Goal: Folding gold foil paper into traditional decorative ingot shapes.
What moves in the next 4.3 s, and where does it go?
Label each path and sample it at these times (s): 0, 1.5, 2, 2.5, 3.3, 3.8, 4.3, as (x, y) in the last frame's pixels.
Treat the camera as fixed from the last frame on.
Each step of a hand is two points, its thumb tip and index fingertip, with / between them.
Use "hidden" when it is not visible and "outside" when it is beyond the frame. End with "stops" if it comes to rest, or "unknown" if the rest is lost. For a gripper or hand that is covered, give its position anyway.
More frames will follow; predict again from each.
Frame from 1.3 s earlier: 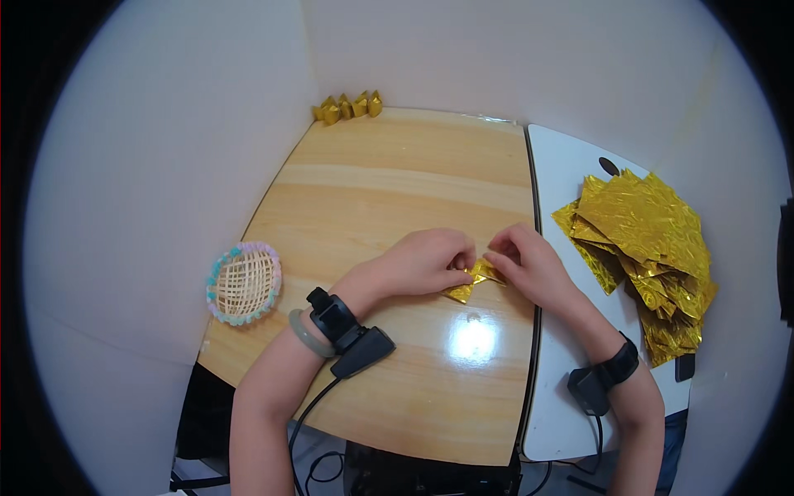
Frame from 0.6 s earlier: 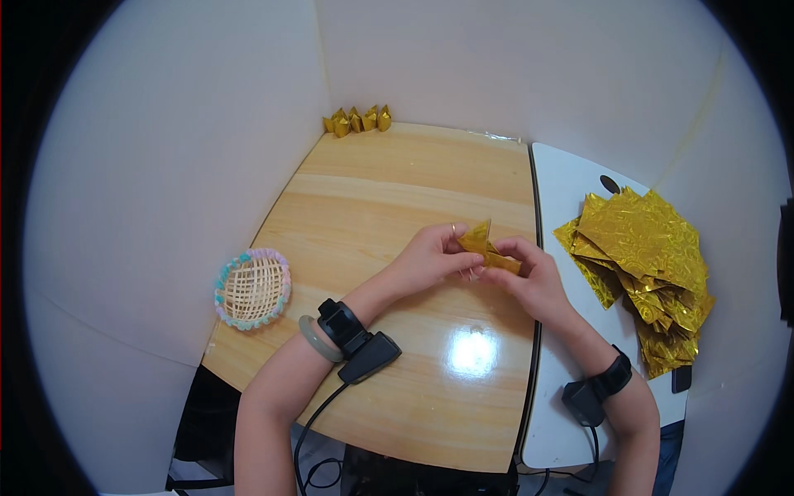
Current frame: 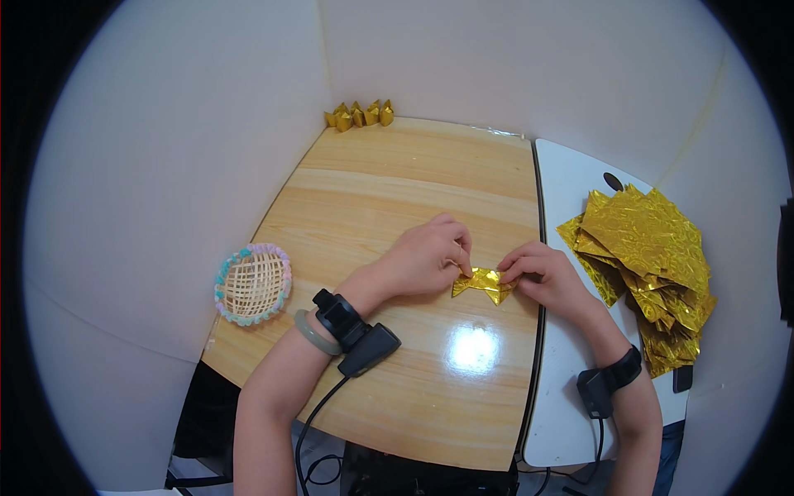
left hand: (451, 268)/(466, 269) (480, 294)/(484, 273) (475, 293)/(478, 270) (472, 285)/(474, 272) (466, 281)/(473, 269) (473, 286)/(476, 273) (479, 265)/(480, 256)
right hand: (519, 283)/(506, 278) (514, 278)/(523, 228) (500, 287)/(497, 272) (500, 282)/(497, 264) (492, 290)/(494, 281) (489, 289)/(496, 267) (499, 262)/(492, 274)

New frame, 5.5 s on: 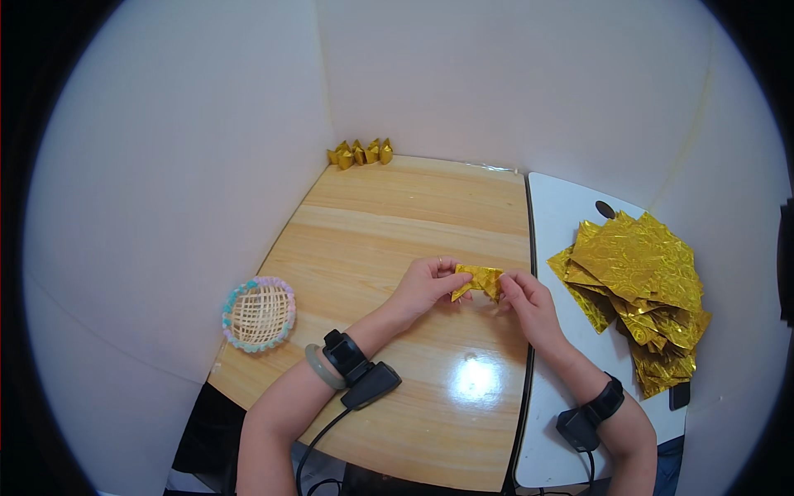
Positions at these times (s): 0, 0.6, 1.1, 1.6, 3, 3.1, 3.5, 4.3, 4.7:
gold foil paper ingot: (478, 281) (478, 286) (475, 287) (481, 293) (490, 291) (488, 288) (477, 292) (473, 289) (461, 286)
left hand: (469, 276)/(473, 276) (468, 272)/(475, 276) (468, 272)/(480, 265) (468, 277)/(481, 261) (469, 272)/(480, 264) (472, 277)/(479, 262) (479, 284)/(476, 272) (464, 290)/(475, 270) (445, 264)/(458, 260)
right hand: (501, 281)/(491, 284) (492, 291)/(486, 289) (492, 293)/(481, 293) (492, 289)/(488, 281) (510, 280)/(493, 280) (509, 279)/(493, 279) (498, 284)/(484, 287) (492, 292)/(495, 265) (502, 297)/(495, 276)

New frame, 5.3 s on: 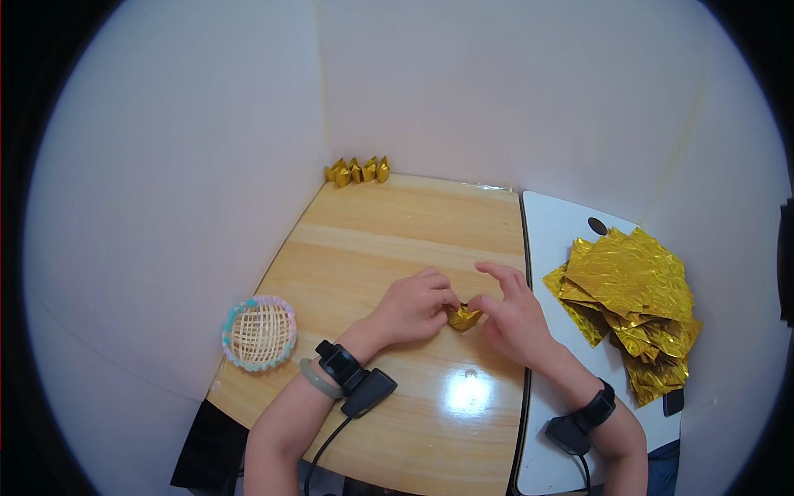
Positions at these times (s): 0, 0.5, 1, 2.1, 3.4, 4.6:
gold foil paper ingot: (464, 317) (469, 318) (470, 316) (429, 211) (402, 169) (402, 169)
left hand: (442, 310)/(451, 306) (451, 322)/(456, 313) (453, 321)/(456, 314) (414, 225)/(415, 217) (332, 191)/(332, 192) (350, 193)/(362, 186)
right hand: (494, 318)/(479, 308) (502, 320)/(484, 310) (508, 319)/(491, 307) (512, 303)/(504, 283) (488, 329)/(481, 320) (490, 330)/(483, 322)

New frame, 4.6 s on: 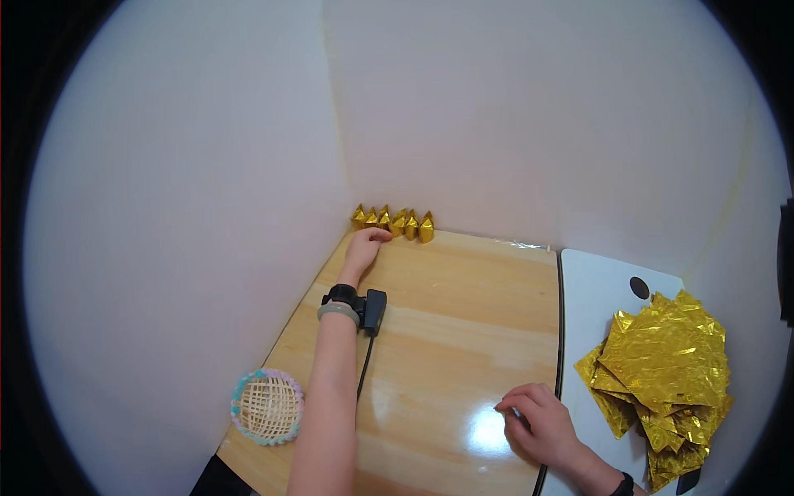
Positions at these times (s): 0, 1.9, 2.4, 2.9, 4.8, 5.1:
left hand: (377, 244)/(390, 236) (393, 221)/(392, 219) (375, 208)/(375, 210) (522, 333)/(527, 343) (465, 374)/(468, 361) (459, 381)/(462, 357)
right hand: (513, 416)/(507, 409) (512, 416)/(506, 409) (513, 413)/(506, 406) (517, 407)/(509, 400) (552, 409)/(553, 370) (553, 422)/(531, 403)

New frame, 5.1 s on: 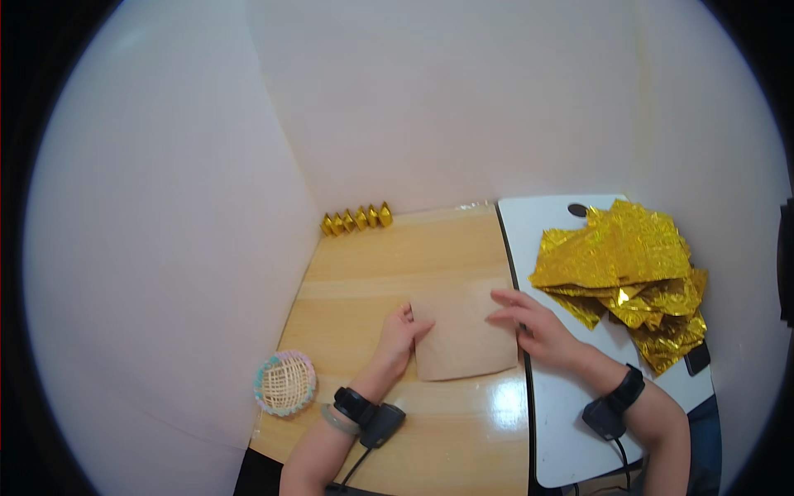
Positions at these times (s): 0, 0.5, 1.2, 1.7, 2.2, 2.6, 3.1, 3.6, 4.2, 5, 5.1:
gold foil sheet with tan back: (464, 334) (474, 325) (471, 326) (478, 322) (478, 334) (477, 327) (481, 329) (470, 341) (471, 326) (472, 315) (470, 307)
left hand: (433, 322)/(431, 303) (433, 316)/(423, 285) (432, 324)/(430, 290) (438, 325)/(444, 301) (441, 341)/(445, 317) (437, 334)/(442, 311) (442, 332)/(448, 311) (443, 335)/(450, 322) (434, 312)/(451, 319) (438, 321)/(430, 291) (438, 327)/(428, 290)
right hand: (524, 332)/(493, 316) (517, 318)/(503, 310) (506, 328)/(493, 308) (537, 321)/(520, 302) outside unknown

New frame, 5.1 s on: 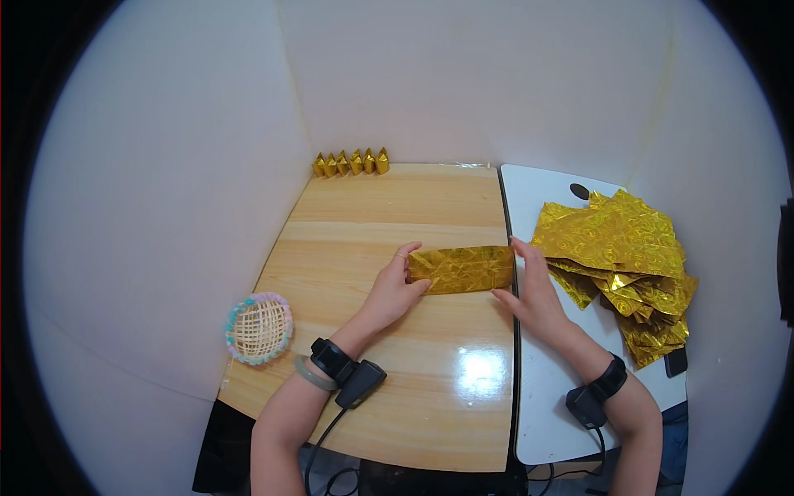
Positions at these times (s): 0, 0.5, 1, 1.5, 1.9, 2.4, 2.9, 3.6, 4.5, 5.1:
gold foil sheet with tan back: (462, 269) (460, 278) (465, 286) (468, 288) (464, 293) (464, 285) (466, 284) (470, 293) (473, 308) (523, 237)
left hand: (425, 285)/(418, 246) (427, 292)/(424, 260) (437, 299)/(439, 280) (434, 279)/(438, 275) (436, 282)/(439, 276) (432, 273)/(438, 269) (442, 291)/(448, 278) (431, 297)/(446, 286) (458, 304)/(458, 302) (433, 266)/(442, 273)
right hand: (503, 290)/(523, 237) (497, 300)/(500, 274) (498, 293)/(502, 284) (505, 273)/(500, 276) (501, 280)/(494, 282) (499, 289)/(492, 273) (498, 290)/(491, 281) (520, 283)/(508, 283) (497, 289)/(495, 290) (547, 241)/(542, 235)

